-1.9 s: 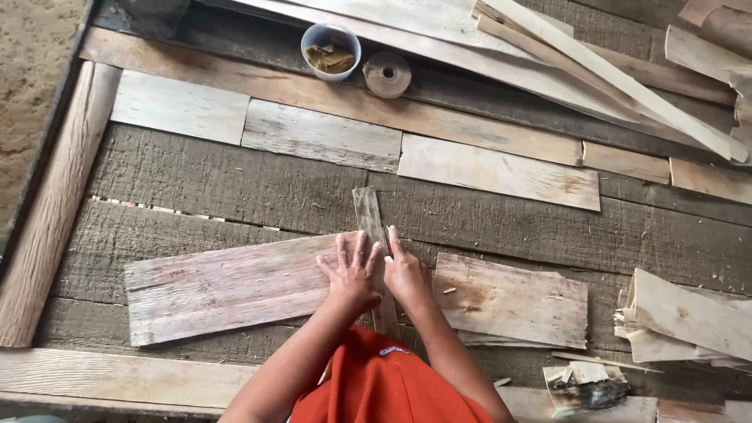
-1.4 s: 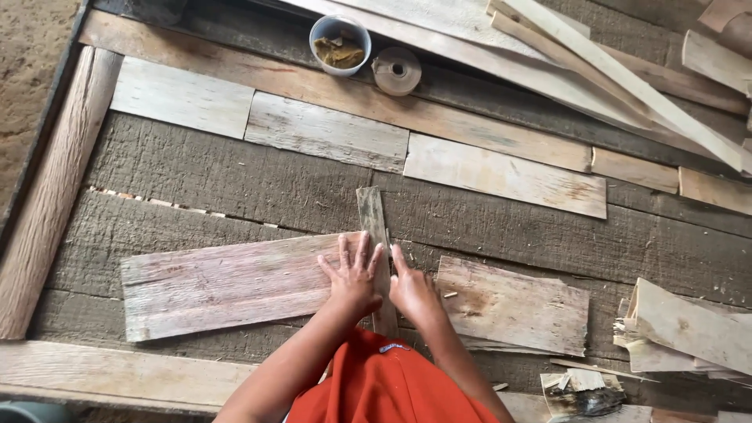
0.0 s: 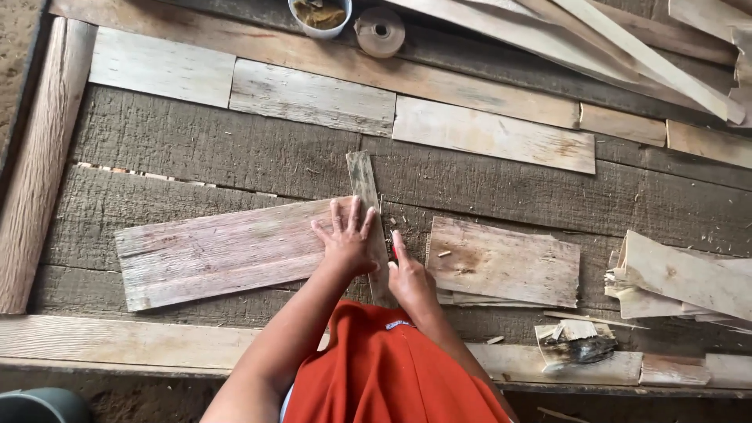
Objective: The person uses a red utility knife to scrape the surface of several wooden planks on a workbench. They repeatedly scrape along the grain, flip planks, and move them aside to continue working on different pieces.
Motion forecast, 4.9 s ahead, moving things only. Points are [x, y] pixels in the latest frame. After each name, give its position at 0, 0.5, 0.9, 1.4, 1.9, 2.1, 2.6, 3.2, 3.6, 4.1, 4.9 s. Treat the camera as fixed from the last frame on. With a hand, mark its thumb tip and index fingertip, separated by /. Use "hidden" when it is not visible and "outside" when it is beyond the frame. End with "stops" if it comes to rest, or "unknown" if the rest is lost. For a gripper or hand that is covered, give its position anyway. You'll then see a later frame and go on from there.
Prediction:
narrow gray wooden straightedge strip: [371, 233] [373, 235] [373, 236] [372, 236] [374, 238] [374, 239] [376, 238] [375, 243] [375, 241] [373, 243] [404, 222]
red utility knife: [394, 251] hidden hidden hidden [417, 267] [415, 266] [414, 276] [412, 288] hidden hidden [409, 324]
left hand: [374, 270]/[372, 212] [378, 268]/[371, 211] [382, 258]/[370, 211] [380, 258]/[370, 210] [379, 258]/[370, 209] [379, 257]/[370, 208] [381, 258]/[370, 211] [379, 259]/[370, 211] [379, 258]/[370, 209] [377, 259]/[370, 209] [351, 221]/[345, 206]
right hand: [393, 265]/[395, 232] [386, 283]/[392, 257] [384, 282]/[392, 257] [384, 293]/[392, 270] [395, 292]/[402, 257] [392, 273]/[397, 238] [387, 291]/[392, 260] [388, 277]/[391, 243] [387, 291]/[391, 259] [399, 293]/[407, 259] [407, 251]/[415, 225]

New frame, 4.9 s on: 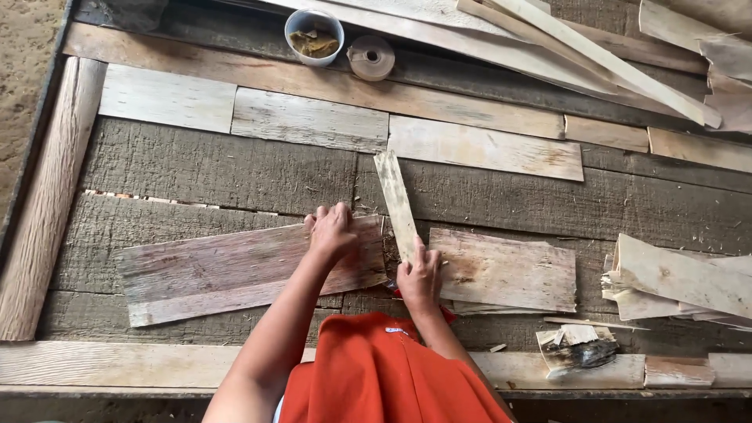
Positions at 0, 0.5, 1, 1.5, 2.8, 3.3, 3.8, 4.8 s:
wide pinkish wood veneer plank: [253, 269] [259, 271] [251, 267] [245, 265] [246, 265] [246, 267] [246, 266] [270, 254]
red utility knife: [444, 313] [444, 313] [444, 313] [394, 287] [364, 226] [370, 229] [370, 234] [397, 292]
left hand: [354, 237]/[347, 222] [363, 225]/[358, 222] [358, 219]/[354, 214] [370, 251]/[349, 215] [372, 266]/[360, 219] [372, 268]/[359, 219] [372, 267]/[360, 218] [351, 223]/[348, 214]
right hand: [409, 264]/[416, 237] [384, 229]/[386, 232] [396, 232]/[399, 220] [408, 296]/[408, 286] [375, 245]/[381, 238] [377, 240]/[383, 232] [375, 248]/[380, 243] [390, 236]/[391, 226]

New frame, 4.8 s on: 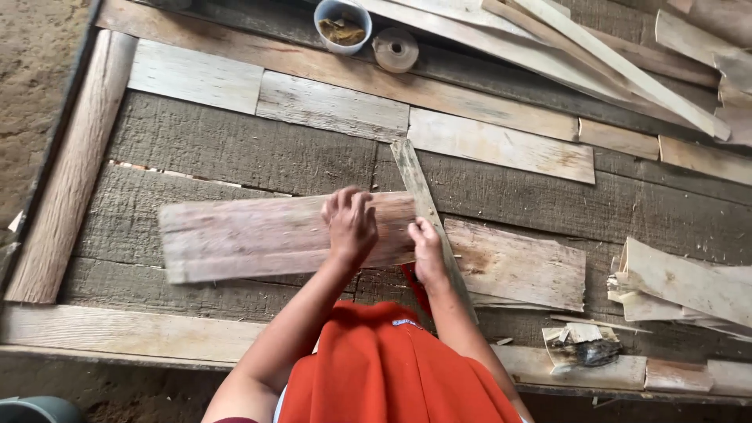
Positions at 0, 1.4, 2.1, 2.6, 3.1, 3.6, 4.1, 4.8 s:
wide pinkish wood veneer plank: [289, 236] [289, 185] [262, 150] [256, 152] [256, 152] [267, 157] [271, 161] [264, 156]
red utility knife: [412, 280] hidden hidden [411, 263] [414, 239] [291, 163] [255, 140] [247, 136]
left hand: [370, 211]/[368, 201] [298, 218]/[283, 213] [259, 180]/[235, 161] [372, 255]/[377, 230] [375, 258]/[379, 227] [260, 184]/[230, 162] [238, 154]/[209, 135] [229, 148]/[197, 131]
right hand: [408, 224]/[409, 215] [395, 210]/[406, 195] [376, 190]/[377, 183] [412, 271]/[416, 259] [405, 257]/[415, 246] [305, 180]/[303, 154] [276, 165]/[278, 146] [270, 163]/[271, 142]

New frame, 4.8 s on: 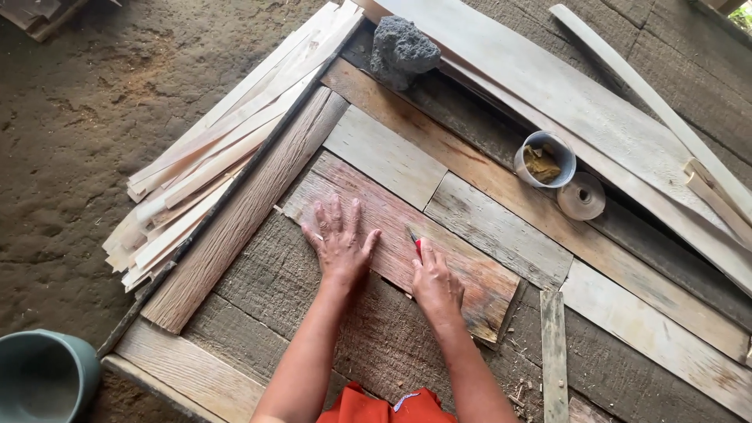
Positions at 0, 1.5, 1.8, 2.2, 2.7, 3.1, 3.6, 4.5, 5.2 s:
wide pinkish wood veneer plank: [402, 244] [397, 241] [396, 240] [397, 242] [396, 242] [396, 240] [391, 236] [389, 231] [389, 229]
red utility knife: [418, 246] [405, 244] [403, 243] [403, 243] [405, 245] [426, 254] [441, 264] [491, 293] [498, 312]
left hand: [381, 233]/[358, 205] [372, 226]/[348, 199] [374, 217]/[358, 188] [382, 207]/[366, 181] [392, 213]/[368, 180] [391, 212]/[378, 183] [401, 217]/[390, 187] [454, 267]/[448, 229] [456, 261]/[448, 226]
right hand: [416, 266]/[423, 244] [404, 260]/[412, 237] [402, 260]/[409, 237] [401, 260]/[412, 235] [403, 263]/[414, 236] [424, 271]/[432, 241] [436, 278]/[445, 252] [473, 315]/[494, 281] [482, 333]/[498, 291]

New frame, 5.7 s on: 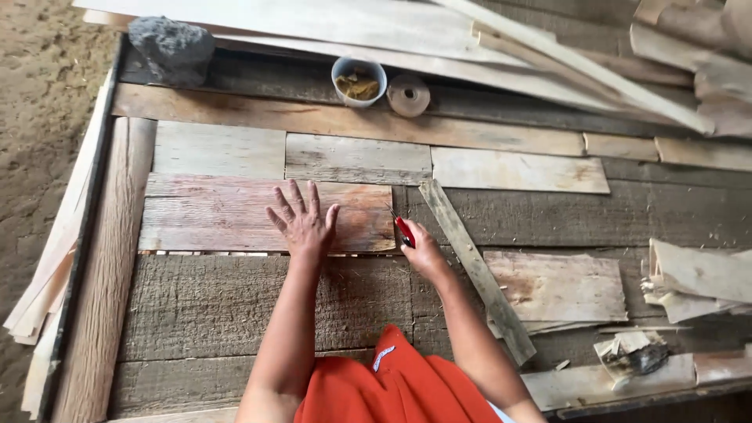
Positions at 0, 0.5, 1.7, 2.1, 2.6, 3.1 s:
red utility knife: [404, 230] [475, 269] [435, 315] [430, 289] [428, 291] [448, 320]
left hand: [337, 204]/[311, 182] [420, 296]/[419, 275] [431, 286]/[432, 294] [437, 291]/[430, 295] [436, 293]/[429, 295] [450, 286]/[443, 294]
right hand: [402, 255]/[398, 226] [471, 281]/[484, 266] [469, 283]/[458, 266] [457, 302]/[443, 291] [457, 293]/[436, 280] [486, 334]/[479, 332]

